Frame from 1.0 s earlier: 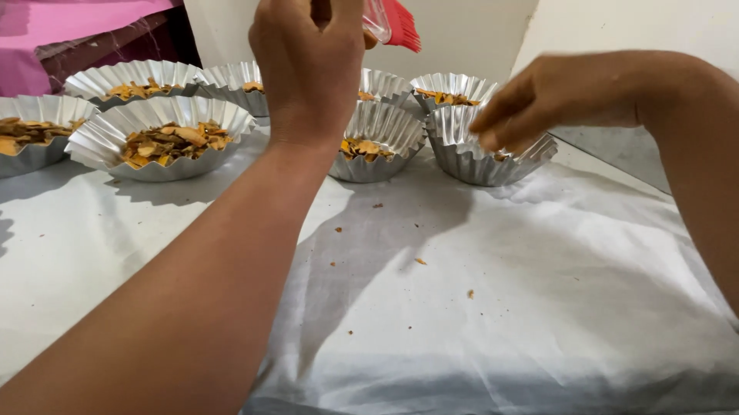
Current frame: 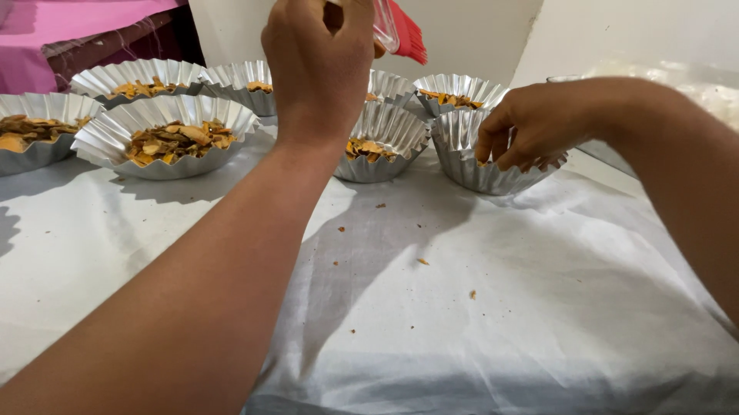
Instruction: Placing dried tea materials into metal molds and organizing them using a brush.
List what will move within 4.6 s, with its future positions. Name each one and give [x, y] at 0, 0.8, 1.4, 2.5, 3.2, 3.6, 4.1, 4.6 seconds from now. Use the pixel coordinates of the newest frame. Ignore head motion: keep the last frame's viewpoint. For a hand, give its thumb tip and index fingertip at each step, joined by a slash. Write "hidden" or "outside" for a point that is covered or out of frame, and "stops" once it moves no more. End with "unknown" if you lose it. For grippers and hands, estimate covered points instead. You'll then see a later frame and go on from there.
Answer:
red silicone brush with clear handle: [382, 23] [420, 69] [371, 1] [370, 24] [419, 69] [381, 15] [477, 78] [465, 110]
pinch of dried tea pieces: hidden [485, 104] [437, 73] hidden hidden hidden hidden hidden
left hand: outside/[362, 26] [421, 44]/[422, 71] outside/[358, 17] outside/[355, 36] [410, 40]/[414, 76] outside/[359, 7] [478, 63]/[474, 94] [476, 109]/[458, 125]
right hand: [509, 171]/[493, 169] [500, 100]/[486, 99] [451, 77]/[440, 75] [465, 160]/[458, 158] [502, 75]/[490, 79] [426, 73]/[409, 62] [533, 87]/[530, 81] [520, 131]/[512, 126]

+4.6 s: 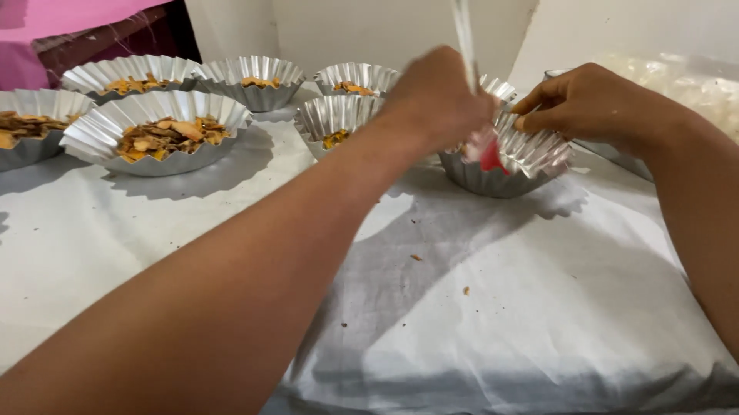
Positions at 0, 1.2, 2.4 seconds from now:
red silicone brush with clear handle: [476, 106] [431, 48] [440, 40]
left hand: [487, 105]/[468, 121] [421, 6]/[425, 25] [420, 5]/[442, 40]
right hand: [530, 128]/[523, 123] [496, 159]/[471, 153] [518, 57]/[507, 64]

